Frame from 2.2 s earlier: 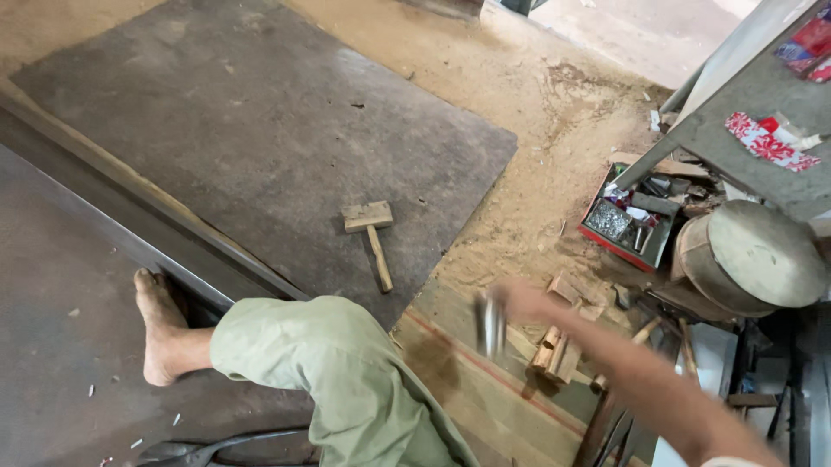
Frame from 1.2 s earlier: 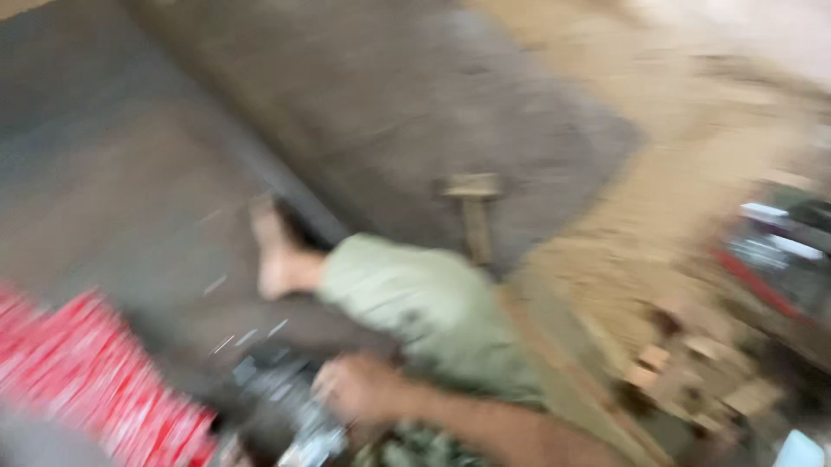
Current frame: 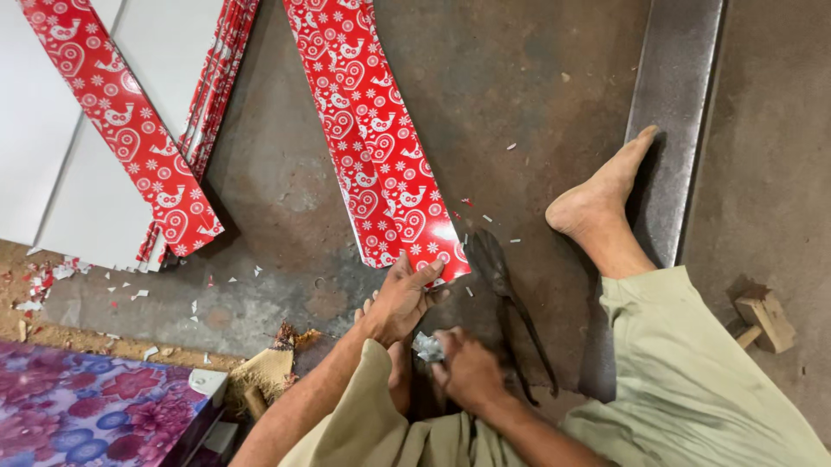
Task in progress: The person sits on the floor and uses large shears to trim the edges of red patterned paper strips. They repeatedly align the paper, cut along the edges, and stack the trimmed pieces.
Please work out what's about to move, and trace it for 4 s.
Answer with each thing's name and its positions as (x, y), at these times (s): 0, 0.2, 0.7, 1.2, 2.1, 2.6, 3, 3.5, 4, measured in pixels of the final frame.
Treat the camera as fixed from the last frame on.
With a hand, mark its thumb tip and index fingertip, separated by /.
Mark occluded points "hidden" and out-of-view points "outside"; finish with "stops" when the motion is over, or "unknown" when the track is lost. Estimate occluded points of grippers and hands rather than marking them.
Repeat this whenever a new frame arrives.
large metal shears: (506, 301) (506, 301) (506, 301) (506, 301) (511, 319) (504, 296) (495, 295) stops
small metal template piece: (428, 346) (436, 359) (468, 286) (448, 280) (455, 336) stops
red patterned strip: (377, 136) (379, 147) (381, 163) (380, 173) (377, 136) (385, 130) (385, 137) (391, 140) (390, 142)
left hand: (437, 261)/(435, 247) (433, 264)/(432, 253) (422, 278)/(419, 266) (426, 281)/(425, 268) (440, 236)/(436, 230) (460, 226)/(453, 219) (461, 232)/(455, 219) stops
right hand: (435, 358)/(440, 330) (436, 355)/(439, 332) (482, 293)/(477, 284) (448, 286)/(446, 275) (509, 357)/(531, 338) (509, 368)/(510, 360) (495, 360)/(492, 353) (496, 358)/(492, 352) (500, 350)/(494, 347)

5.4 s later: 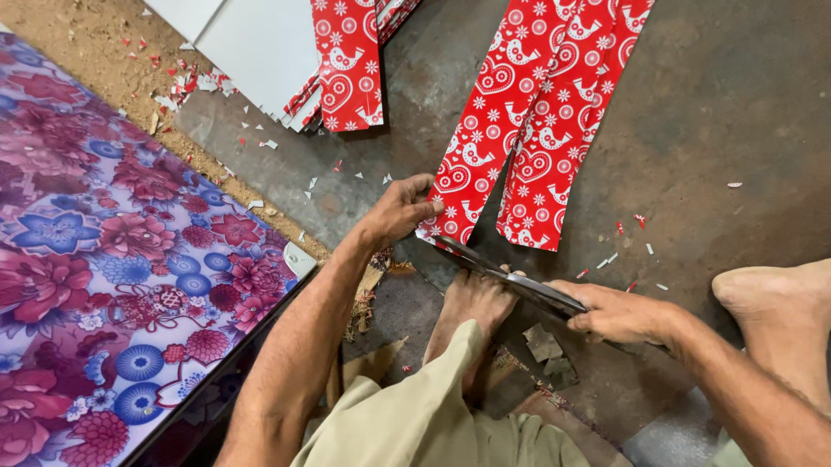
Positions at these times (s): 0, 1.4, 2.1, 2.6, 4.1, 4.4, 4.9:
large metal shears: (526, 288) (528, 291) (670, 318) stops
red patterned strip: (500, 110) (504, 120) (619, 77) (634, 51) outside stops
red patterned strip: (565, 130) (565, 130) hidden hidden (572, 62) (566, 60) (563, 57)
left hand: (444, 206)/(450, 192) (453, 205)/(458, 193) (570, 220)/(572, 204) (550, 200)/(554, 190) (479, 196)/(483, 180) (484, 192)/(488, 177) (496, 199)/(491, 183)
right hand: (574, 330)/(538, 297) (566, 322)/(563, 303) (626, 310)/(618, 297) (597, 289)/(620, 278) (579, 203)/(573, 199) (553, 192)/(551, 183) (548, 192)/(547, 186)

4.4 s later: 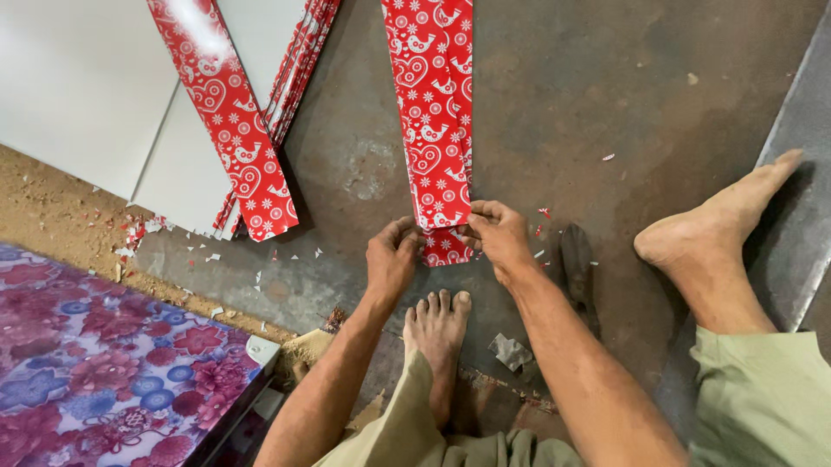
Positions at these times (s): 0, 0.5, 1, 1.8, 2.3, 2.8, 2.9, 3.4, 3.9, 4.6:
small metal template piece: (510, 352) (510, 352) (510, 352) (510, 352) (510, 352) (510, 352) (506, 348) (514, 303) (490, 306) (490, 279)
red patterned strip: (431, 110) (429, 109) (430, 112) (437, 142) (435, 137) (437, 163) (437, 163) (438, 176) stops
left hand: (412, 235)/(413, 221) (423, 237)/(419, 225) (423, 224)/(418, 215) (449, 225)/(431, 188) (450, 235)/(423, 198) (469, 302)/(473, 296) (468, 301)/(474, 298) (467, 301)/(470, 295) stops
right hand: (471, 214)/(468, 207) (469, 216)/(468, 211) (472, 218)/(470, 214) (493, 311)/(498, 276) (492, 314)/(494, 278) (510, 332)/(522, 298) (511, 365)/(520, 324) (523, 317)/(512, 302) (495, 314)/(491, 300) (494, 286)/(490, 279)

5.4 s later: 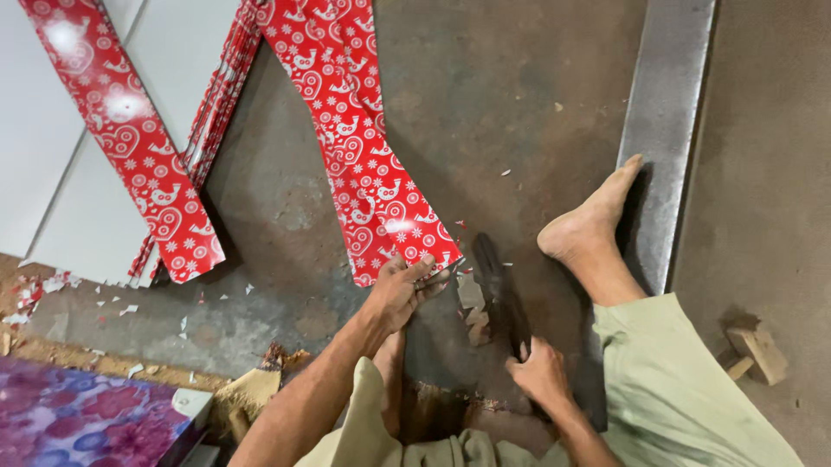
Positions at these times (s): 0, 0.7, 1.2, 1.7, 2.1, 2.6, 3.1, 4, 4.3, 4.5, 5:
large metal shears: (506, 311) (486, 306) (484, 309) (481, 309) (450, 353) (404, 318) (396, 318) (400, 319) (452, 335) (485, 322) (496, 293)
red patterned strip: (357, 136) (370, 134) (369, 139) (368, 143) (328, 161) (288, 187) (285, 200) (286, 204) (345, 166) (356, 147) (370, 163)
left hand: (428, 258)/(433, 259) (451, 254)/(451, 247) (451, 255)/(451, 246) (445, 252)/(447, 245) (345, 268)/(349, 254) (314, 285)/(321, 273) (316, 286)/(323, 272) (312, 285)/(318, 273) (391, 243)/(390, 229) (403, 228)/(399, 230) (397, 268)/(399, 254)
right hand: (512, 356)/(527, 349) (484, 377)/(485, 370) (489, 370)/(487, 367) (492, 368)/(488, 364) (499, 408)/(490, 403) (463, 332)/(415, 314) (455, 337)/(418, 318) (458, 324)/(453, 318) (460, 365)/(454, 377) (490, 353)/(490, 353) (442, 294)/(437, 297)

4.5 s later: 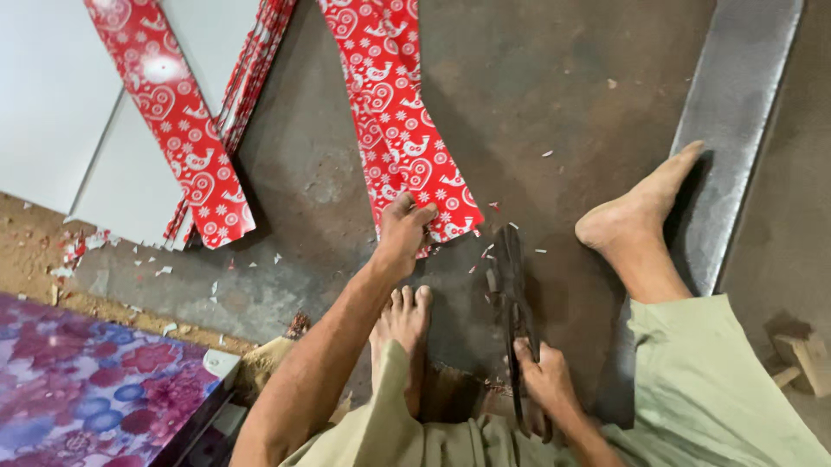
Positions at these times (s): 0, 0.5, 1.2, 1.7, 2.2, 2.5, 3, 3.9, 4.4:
large metal shears: (514, 309) (532, 280) stops
red patterned strip: (396, 117) (405, 135) (184, 92) (194, 136) stops
red patterned strip: (391, 147) (391, 147) (391, 147) (384, 124) (389, 165) (392, 176) stops
left hand: (435, 206)/(431, 208) (428, 247)/(431, 233) (221, 201)/(221, 184) (195, 226)/(141, 207) (399, 231)/(379, 200) (400, 238)/(378, 202) (414, 264)/(400, 241) (419, 277)/(422, 270) (424, 281)/(426, 274)
right hand: (516, 340)/(516, 340) (473, 277)/(467, 280) (439, 259)/(439, 250) (440, 245)/(436, 242) (440, 286)/(441, 272) (442, 299)/(444, 267) (440, 299)/(442, 272) (468, 290)/(461, 278) (449, 278)/(444, 269)

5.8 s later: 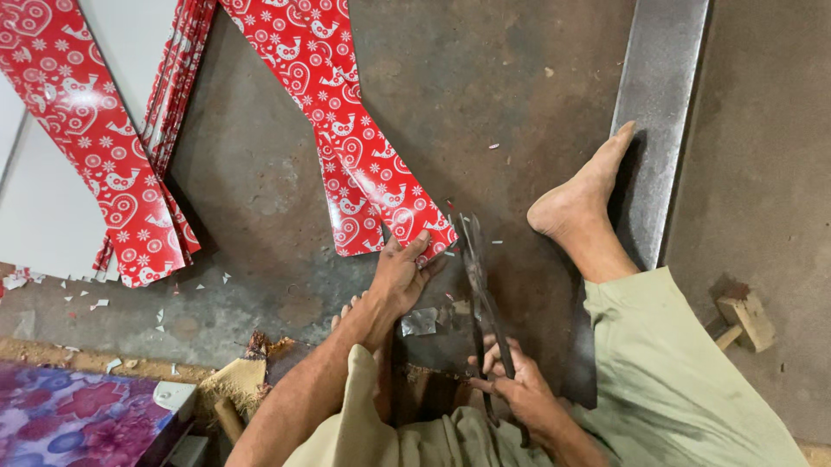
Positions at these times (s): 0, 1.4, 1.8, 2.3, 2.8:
large metal shears: (484, 311) (464, 299) (463, 299) (437, 323) (396, 299)
red patterned strip: (340, 123) (352, 140) (350, 136) (312, 168) (323, 176)
left hand: (423, 233)/(423, 226) (427, 234)/(426, 224) (418, 225)/(417, 216) (305, 263)/(308, 251) (315, 261)/(317, 247)
right hand: (491, 382)/(485, 357) (475, 361)/(472, 358) (471, 360)/(467, 356) (496, 360)/(475, 354) (457, 321)/(413, 300)

